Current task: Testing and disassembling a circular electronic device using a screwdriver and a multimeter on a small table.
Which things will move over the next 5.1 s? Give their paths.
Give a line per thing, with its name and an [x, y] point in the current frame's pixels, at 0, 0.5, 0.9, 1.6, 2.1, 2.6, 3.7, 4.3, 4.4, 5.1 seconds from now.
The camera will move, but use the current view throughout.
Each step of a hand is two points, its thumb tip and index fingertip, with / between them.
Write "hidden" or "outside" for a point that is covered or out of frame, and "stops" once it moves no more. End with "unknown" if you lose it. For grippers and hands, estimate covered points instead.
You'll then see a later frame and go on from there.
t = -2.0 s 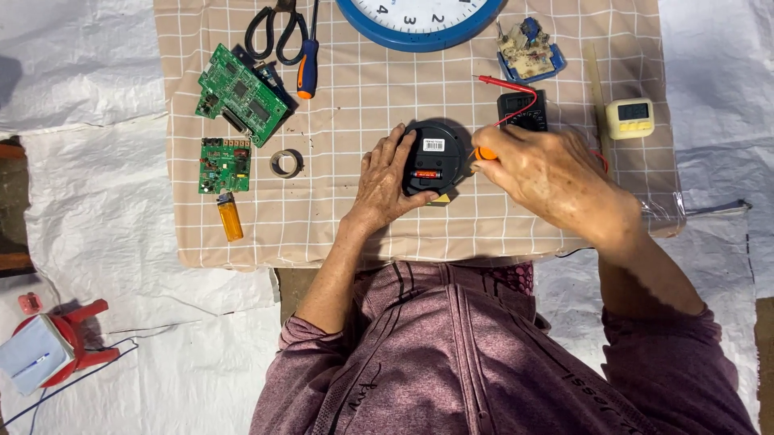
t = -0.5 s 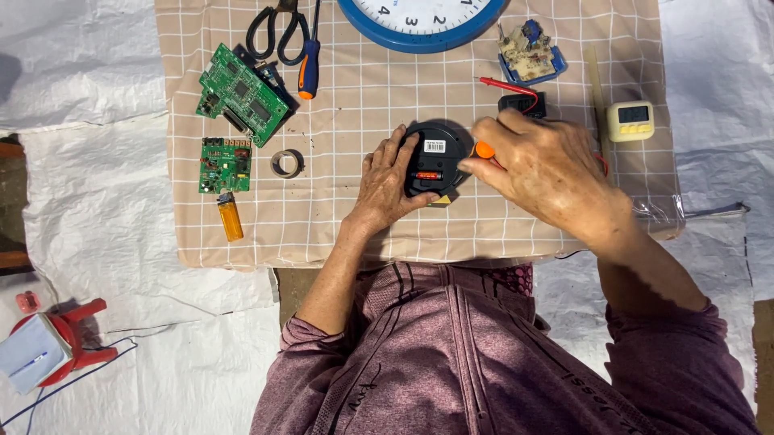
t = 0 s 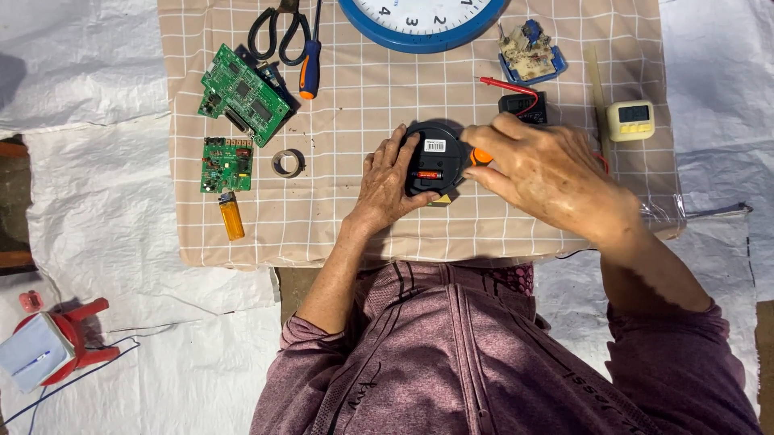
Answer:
orange and black screwdriver: [478, 160] [472, 159] [487, 148] [476, 161] [485, 156] [483, 156] [476, 171] [481, 156] [482, 158] [497, 148]
left hand: [437, 200]/[416, 136] [436, 199]/[419, 136] [435, 200]/[418, 138] [436, 199]/[419, 138] [446, 206]/[426, 138] [452, 202]/[433, 135] [441, 205]/[415, 129] [437, 201]/[414, 133] [437, 202]/[411, 134] [446, 194]/[429, 122]
right hand: [477, 165]/[472, 132] [460, 166]/[483, 154] [470, 153]/[501, 148] [482, 162]/[483, 152] [478, 158]/[497, 150] [479, 157]/[497, 150] [495, 165]/[465, 145] [480, 155]/[494, 150] [478, 160]/[478, 138] [499, 152]/[494, 140]

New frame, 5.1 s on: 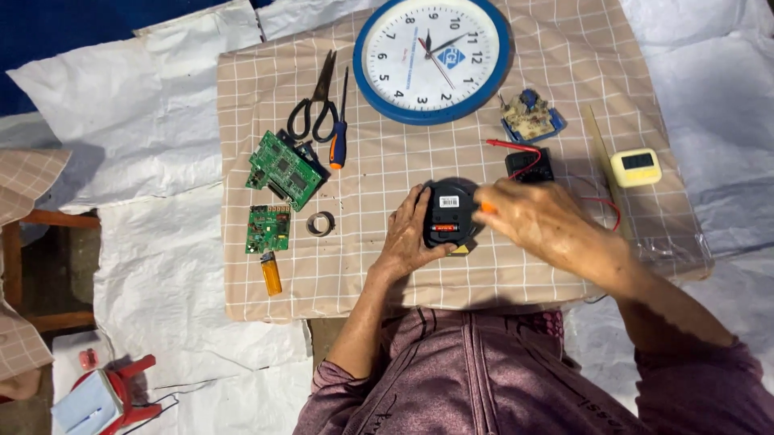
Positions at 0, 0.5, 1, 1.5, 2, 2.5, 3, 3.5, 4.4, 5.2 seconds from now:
orange and black screwdriver: [485, 209] [481, 208] [481, 211] [481, 215] [477, 216] [476, 218] [478, 220] [482, 219] [483, 214] [473, 223]
right hand: [487, 212]/[481, 202] [477, 216]/[491, 208] [484, 217]/[498, 216] [482, 218]/[498, 210] [479, 220]/[493, 210] [476, 222]/[490, 210] [477, 225]/[494, 218] [477, 221]/[500, 218] [478, 217]/[497, 207] [474, 226]/[470, 204]

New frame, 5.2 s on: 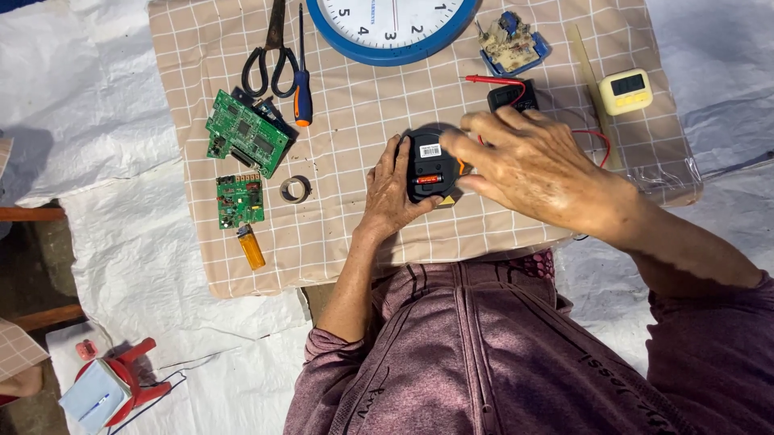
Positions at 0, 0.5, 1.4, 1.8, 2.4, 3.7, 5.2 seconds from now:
orange and black screwdriver: [463, 166] [463, 167] [467, 160] [471, 155] [467, 153] [470, 151] hidden
left hand: [439, 201]/[407, 138] [439, 201]/[407, 137] [436, 201]/[408, 137] [438, 199]/[407, 136] [460, 180]/[465, 169] [463, 179]/[464, 167] [464, 186]/[467, 177]
right hand: [464, 169]/[459, 144] [457, 171]/[453, 131] [457, 164]/[474, 125] [468, 159]/[479, 141] [464, 166]/[463, 168] [464, 163]/[462, 162] [466, 171]/[452, 162]

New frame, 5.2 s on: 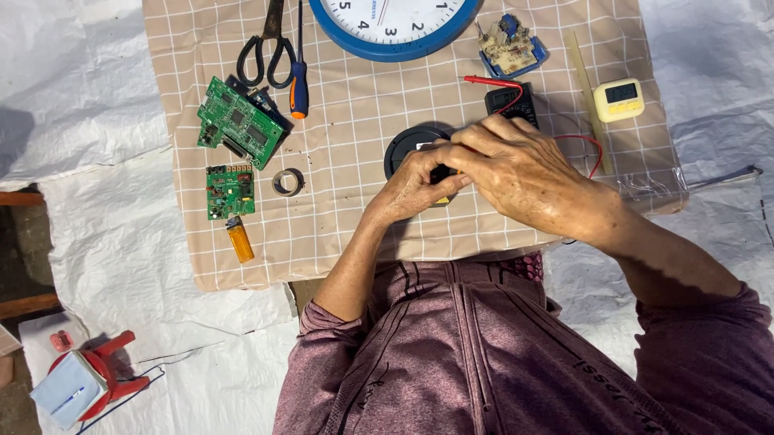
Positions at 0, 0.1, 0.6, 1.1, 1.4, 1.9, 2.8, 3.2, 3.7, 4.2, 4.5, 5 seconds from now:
orange and black screwdriver: hidden [461, 162] [461, 156] [469, 148] [465, 151] [466, 153] [469, 156] [463, 160] [464, 166] [461, 164] [460, 166] [448, 147]
left hand: [464, 183]/[468, 175] [469, 184]/[472, 171] [466, 176]/[469, 167] [473, 170]/[475, 158] [470, 172]/[473, 158] [462, 177]/[473, 148] [463, 167]/[473, 149] [465, 174]/[473, 152] [474, 172]/[460, 159] [468, 173]/[456, 161] [460, 178]/[462, 156] [385, 140]/[373, 131]
right hand: [468, 168]/[454, 158] [455, 172]/[462, 149] [462, 154]/[469, 139] [477, 143]/[462, 114] [474, 145]/[458, 120] [471, 159]/[452, 137] [465, 160]/[454, 145] [460, 165]/[454, 146] [453, 172]/[453, 151] [454, 166]/[460, 148] [446, 172]/[437, 153] [424, 150]/[428, 146]

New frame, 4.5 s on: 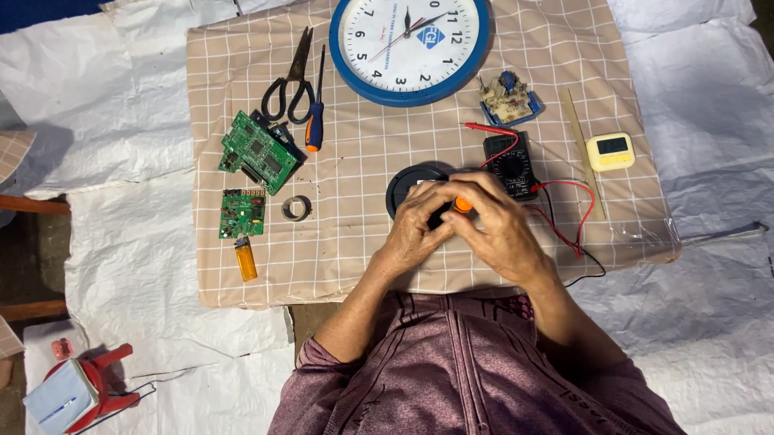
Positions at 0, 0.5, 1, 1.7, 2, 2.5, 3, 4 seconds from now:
round yellow alarm clock with black back: [418, 197] [416, 197] [416, 194] [413, 196] [401, 186] [376, 174] [376, 175] [375, 196]
orange and black screwdriver: [461, 205] [452, 189] [459, 189] [467, 195] [459, 181] [454, 181] [457, 202] [452, 217]
left hand: [461, 217]/[464, 197] [394, 179]/[383, 171] [397, 190]/[390, 181] [390, 184]/[384, 182] [384, 181]/[376, 177] [372, 179]/[348, 168] [385, 190]/[347, 172] [385, 220]/[349, 203]
right hand: [448, 210]/[441, 192] [429, 190]/[433, 187] [437, 194]/[430, 168] [449, 197]/[434, 171] [439, 184]/[426, 160] [471, 172]/[467, 159] [486, 199]/[474, 214] [473, 243]/[470, 224]

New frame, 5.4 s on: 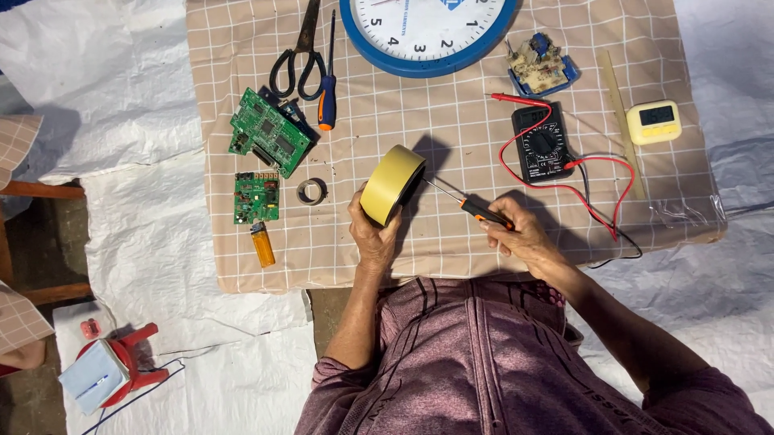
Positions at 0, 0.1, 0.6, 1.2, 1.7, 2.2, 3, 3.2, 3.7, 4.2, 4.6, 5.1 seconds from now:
round yellow alarm clock with black back: [393, 185] [393, 185] [394, 186] [394, 186] [393, 185] [392, 186] [428, 187] [426, 183] [372, 172] [382, 181] [395, 185] [386, 183]
orange and black screwdriver: [470, 207] [470, 207] [471, 210] [474, 210] [481, 214] [488, 214] [500, 209] [501, 209] [493, 214] [485, 213] [482, 211] [466, 218]
left hand: [403, 205]/[366, 190] [403, 205]/[366, 190] [404, 205]/[366, 191] [403, 205]/[367, 192] [402, 206]/[366, 192] [405, 206]/[366, 191] [420, 197]/[424, 191] [416, 192]/[420, 183] [374, 188]/[350, 181] [386, 199]/[358, 189] [406, 207]/[371, 192] [396, 205]/[361, 193]
right hand: [486, 226]/[488, 215] [487, 220]/[488, 212] [484, 221]/[485, 212] [486, 226]/[491, 215] [493, 230]/[499, 220] [501, 232]/[507, 223] [509, 224]/[514, 219] [510, 223]/[514, 217] [513, 229]/[512, 216] [504, 224]/[502, 216] [501, 223]/[499, 214] [496, 212]/[478, 239]

